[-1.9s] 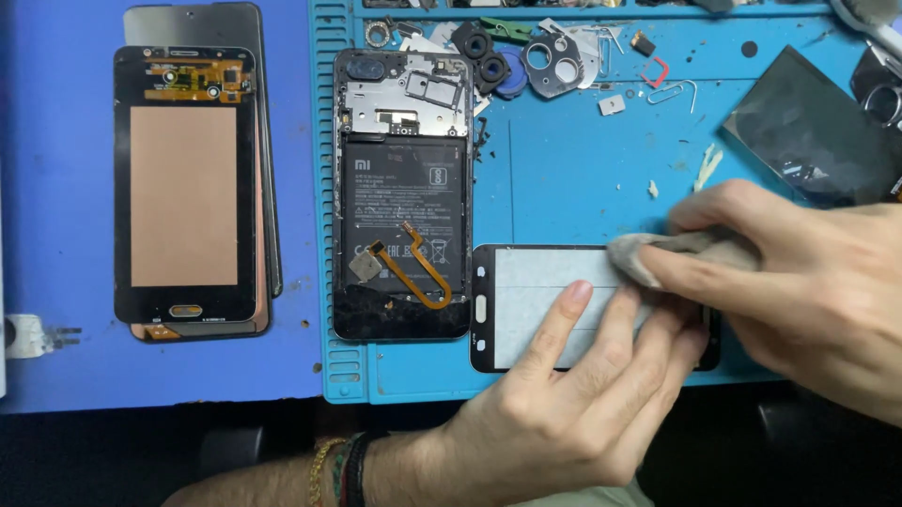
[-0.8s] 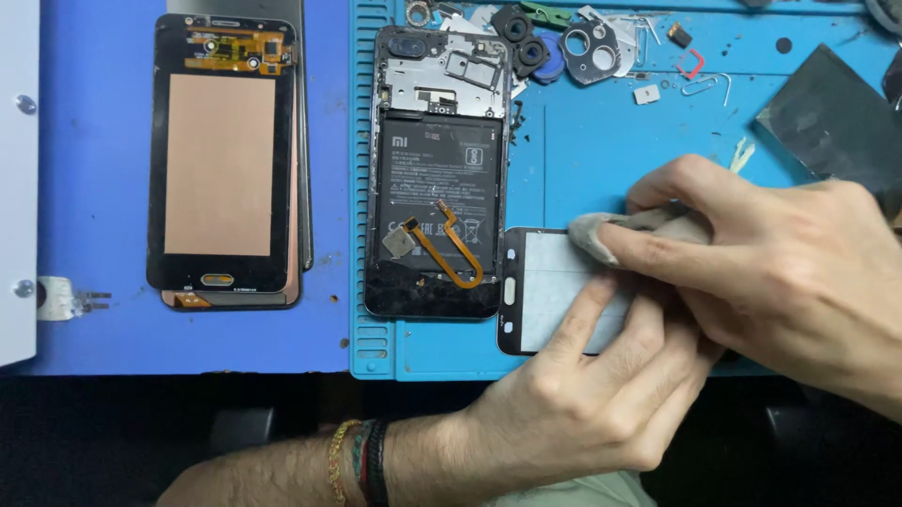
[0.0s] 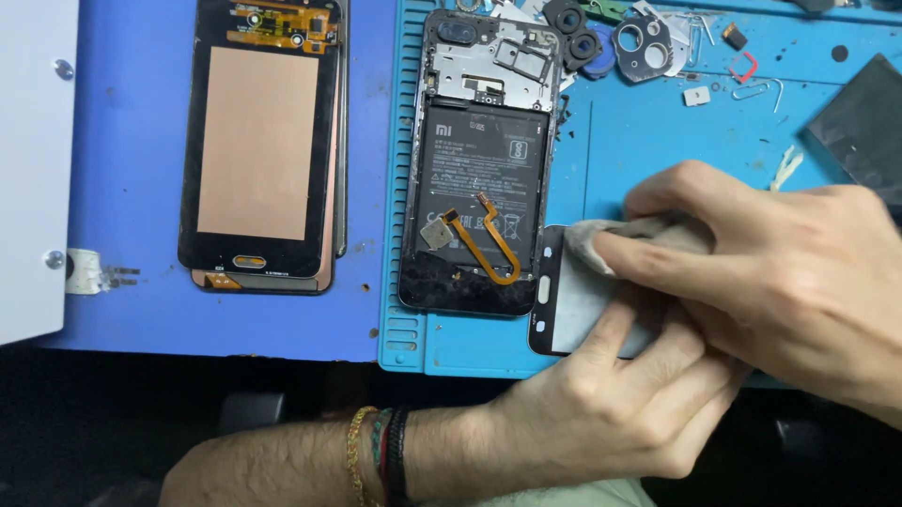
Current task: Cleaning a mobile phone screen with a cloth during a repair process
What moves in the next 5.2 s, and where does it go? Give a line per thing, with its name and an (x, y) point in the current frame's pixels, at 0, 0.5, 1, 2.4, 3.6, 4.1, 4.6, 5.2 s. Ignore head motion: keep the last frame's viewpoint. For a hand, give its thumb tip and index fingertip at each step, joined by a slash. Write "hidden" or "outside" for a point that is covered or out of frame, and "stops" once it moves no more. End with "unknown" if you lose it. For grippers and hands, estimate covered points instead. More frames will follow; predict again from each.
black-bordered phone screen glass: (634, 293) (644, 296) (648, 297) (660, 300) (682, 302) (809, 345) (742, 335) (753, 354)
grey cleaning cloth: (620, 239) (670, 234) (672, 237) (739, 263) (879, 292) outside outside outside
left hand: (714, 372)/(732, 337) (712, 371)/(747, 318) (712, 373)/(748, 319) (743, 385)/(773, 332) (774, 376)/(806, 344) (798, 387)/(870, 294) (732, 377)/(829, 231) (716, 402)/(793, 303)
right hand: (672, 269)/(616, 244) (691, 246)/(623, 238) (698, 257)/(635, 242) (821, 281)/(737, 263) outside/(901, 275) outside unknown

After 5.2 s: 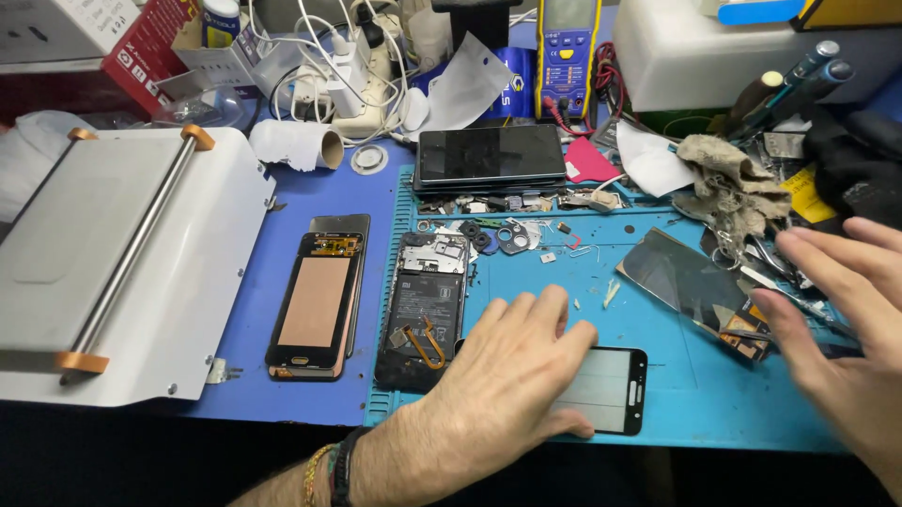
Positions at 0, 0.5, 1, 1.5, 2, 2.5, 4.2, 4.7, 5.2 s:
black-bordered phone screen glass: (578, 390) (567, 345) (587, 372) (601, 413) (585, 469) (583, 470) (606, 409) stops
grey cleaning cloth: (730, 183) (730, 183) (730, 183) (730, 183) (730, 183) (730, 183) (751, 219) (744, 366) outside
left hand: (587, 441)/(568, 348) (600, 358)/(564, 322) (548, 336)/(587, 319) (562, 422)/(588, 385) outside/(576, 499) outside (614, 441)/(620, 429) (571, 451)/(592, 457) outside
right hand: (768, 290)/(792, 228) (744, 342)/(751, 272) (612, 341)/(611, 353) (639, 394)/(633, 400) (576, 488)/(587, 421) (571, 482)/(575, 420) (740, 215)/(797, 205) unknown

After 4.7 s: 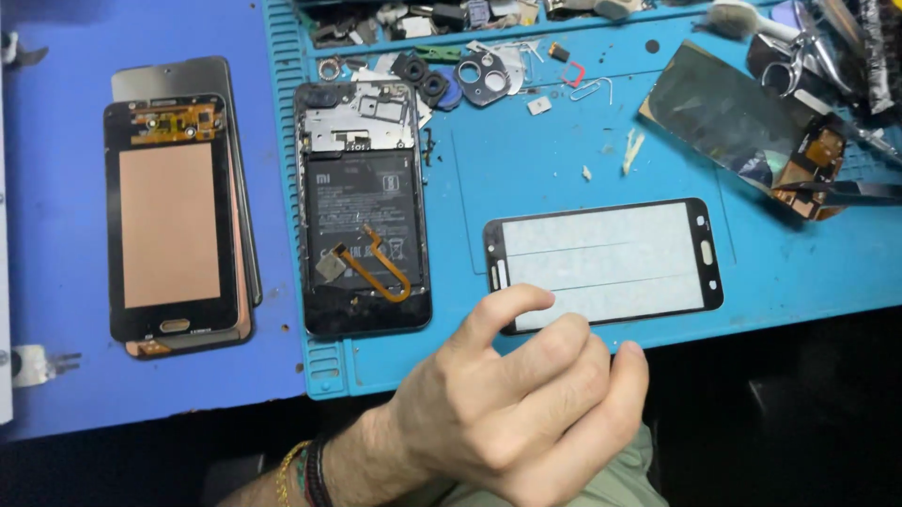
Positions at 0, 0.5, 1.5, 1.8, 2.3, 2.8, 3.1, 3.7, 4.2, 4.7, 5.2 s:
black-bordered phone screen glass: (603, 265) (603, 265) (603, 265) (603, 265) (603, 265) (603, 265) (600, 288) (613, 288) stops
grey cleaning cloth: (759, 193) outside (722, 478) outside (755, 463) (729, 323) (683, 325) (668, 320) (621, 324) (625, 300) (621, 303)
left hand: (605, 378)/(620, 366) outside/(777, 452) (703, 457)/(706, 443) (689, 477)/(668, 492) (605, 506)/outside (552, 470)/(576, 454) (549, 406)/(571, 359) (564, 401)/(574, 355) (580, 401)/(574, 367) (585, 399)/(575, 367) (577, 408)/(573, 377)

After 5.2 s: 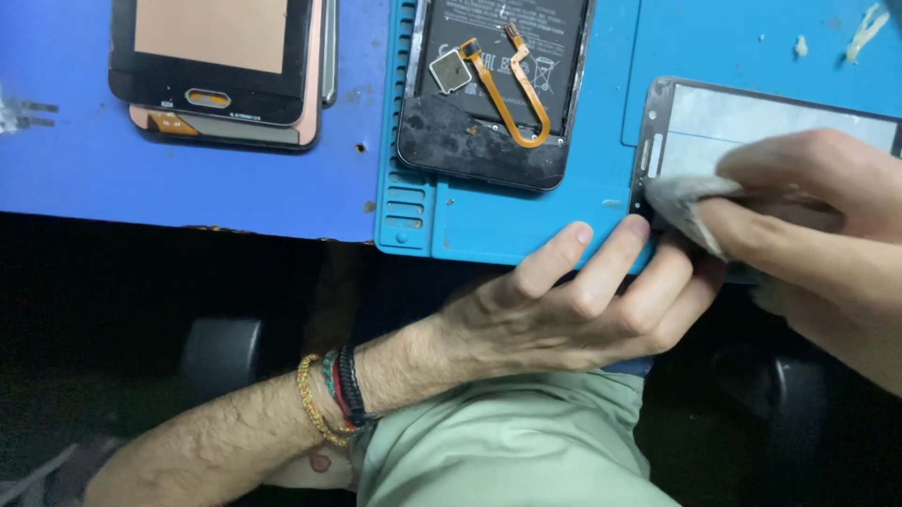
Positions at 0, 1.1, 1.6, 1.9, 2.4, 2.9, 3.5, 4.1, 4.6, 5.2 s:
black-bordered phone screen glass: (775, 169) (780, 166) (782, 159) (780, 160) (783, 166) (794, 172) (785, 174) (778, 174) (774, 174) (769, 171)
grey cleaning cloth: (696, 204) (696, 214) (702, 207) (694, 205) (695, 202) (731, 212) (687, 225) (707, 204) (683, 172) (706, 189)
left hand: (689, 303)/(712, 266) (685, 307)/(705, 287) (678, 313)/(701, 288) (677, 313)/(699, 289) (675, 313)/(695, 290) (688, 319)/(703, 296) (684, 319)/(696, 301) (685, 316)/(697, 281) (692, 309)/(693, 275) (679, 301)/(681, 272)
right hand: (786, 240)/(709, 220) (761, 249)/(699, 243) (758, 250)/(718, 227) (738, 250)/(687, 242) (768, 231)/(696, 232) (780, 242)/(735, 239) (807, 229)/(720, 243) (755, 231)/(703, 219) (750, 208)/(712, 213) (762, 225)/(705, 213)

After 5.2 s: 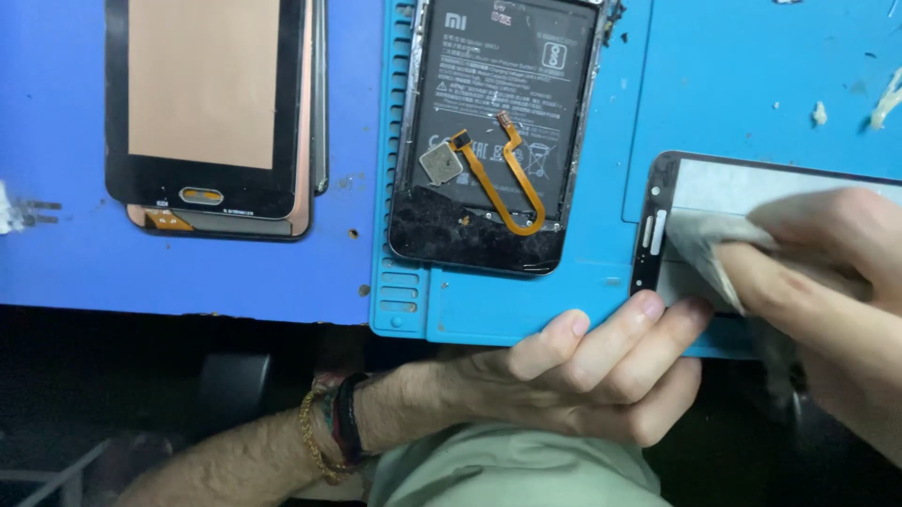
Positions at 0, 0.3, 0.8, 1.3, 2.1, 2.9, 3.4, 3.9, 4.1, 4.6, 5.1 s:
black-bordered phone screen glass: (784, 245) (778, 245) (779, 242) (793, 252) (803, 245) (739, 305) (777, 300) (841, 293) (798, 256) (800, 253) (811, 256)
grey cleaning cloth: (716, 246) (723, 258) (721, 252) (719, 259) (700, 265) (655, 248) (636, 117) (655, 253) (677, 199) (755, 170) (710, 295)
left hand: (678, 382)/(681, 358) (671, 390)/(678, 363) (678, 389)/(673, 363) (672, 390)/(677, 366) (677, 386)/(686, 364) (684, 378)/(705, 359) unknown
right hand: (775, 291)/(714, 273) (755, 273)/(712, 269) (781, 259)/(711, 259) (766, 259)/(709, 259) (776, 291)/(696, 260) (708, 322)/(680, 245) (609, 257)/(612, 183) (663, 324)/(656, 287) (743, 282)/(723, 239) (846, 280)/(748, 236) (757, 352)/(690, 320)

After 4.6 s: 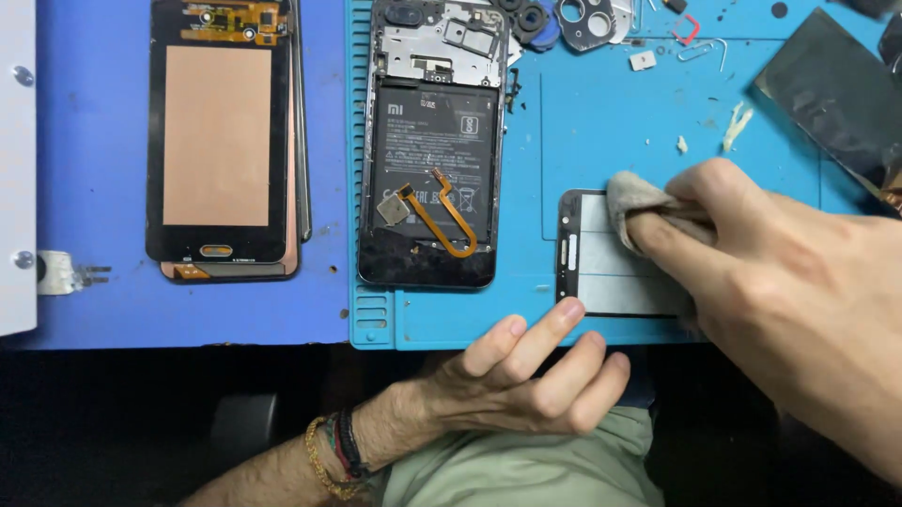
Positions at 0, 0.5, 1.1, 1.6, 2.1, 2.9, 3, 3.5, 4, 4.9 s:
black-bordered phone screen glass: (684, 255) (691, 256) (695, 261) (685, 260) (678, 274) (680, 267) (686, 268) stops
grey cleaning cloth: (648, 204) (636, 299) (661, 282) (654, 324) (663, 242) (686, 212) (670, 269) (669, 252) (674, 250) (695, 261)
right hand: (740, 274)/(656, 252) (681, 338)/(626, 321) (715, 342)/(629, 315) (690, 360)/(632, 311) (714, 279)/(695, 264) (746, 313)/(682, 282) (744, 302)/(695, 271) (751, 307)/(686, 278) (761, 296)/(666, 262) (775, 280)/(691, 267)

